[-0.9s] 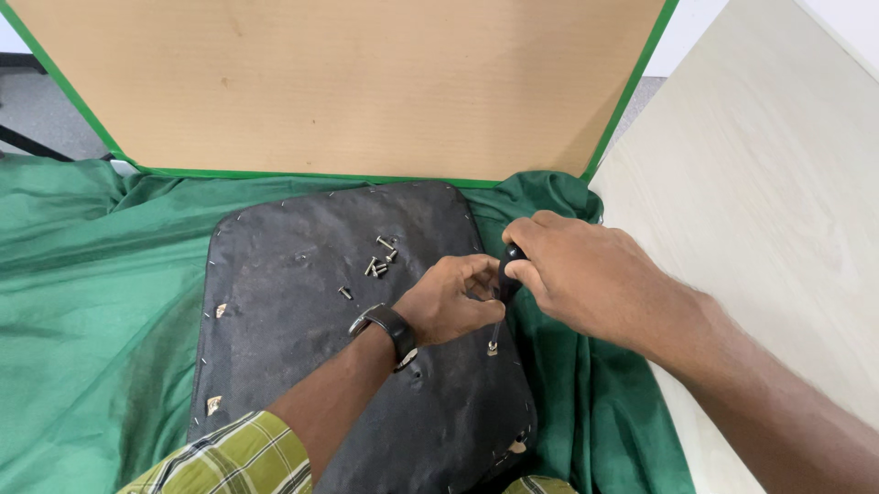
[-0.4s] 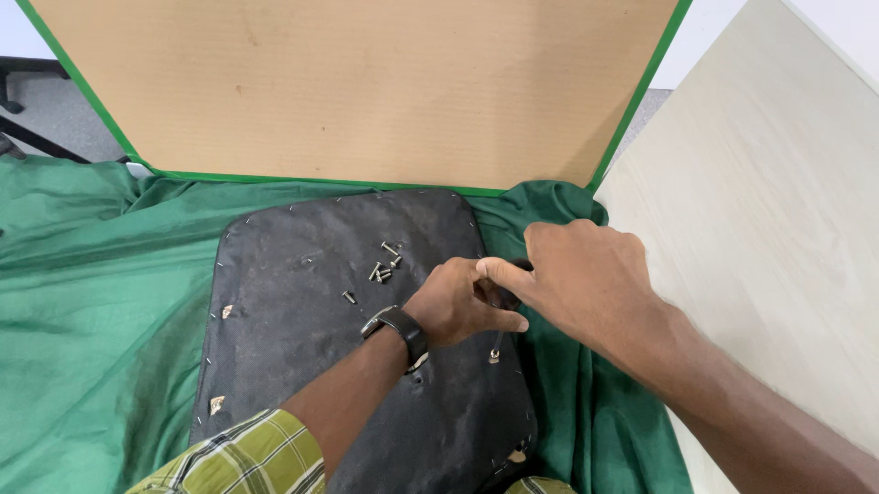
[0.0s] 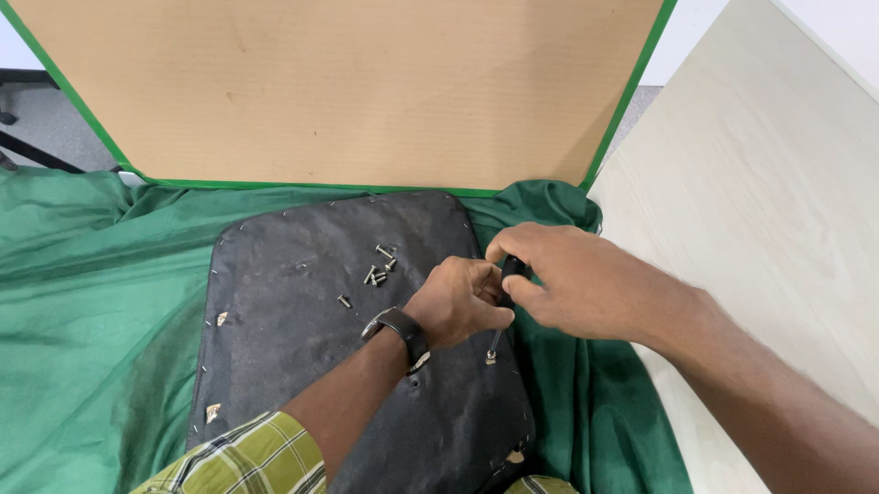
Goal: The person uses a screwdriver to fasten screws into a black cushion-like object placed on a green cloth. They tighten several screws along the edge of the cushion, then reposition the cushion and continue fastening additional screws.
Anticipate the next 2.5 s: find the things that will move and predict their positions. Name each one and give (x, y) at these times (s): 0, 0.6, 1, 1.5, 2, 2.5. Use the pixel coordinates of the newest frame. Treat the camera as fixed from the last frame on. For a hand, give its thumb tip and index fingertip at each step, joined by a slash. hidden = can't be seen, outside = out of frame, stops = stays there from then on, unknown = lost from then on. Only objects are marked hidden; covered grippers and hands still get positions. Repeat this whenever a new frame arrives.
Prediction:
left hand: (505, 317)/(505, 301) (525, 330)/(497, 304) (512, 324)/(500, 309) (501, 330)/(499, 314) (526, 330)/(503, 309) (515, 327)/(503, 309)
right hand: (509, 288)/(498, 270) (499, 279)/(561, 289) (503, 288)/(519, 261) (504, 294)/(526, 281) (508, 283)/(550, 297) (503, 269)/(550, 301)

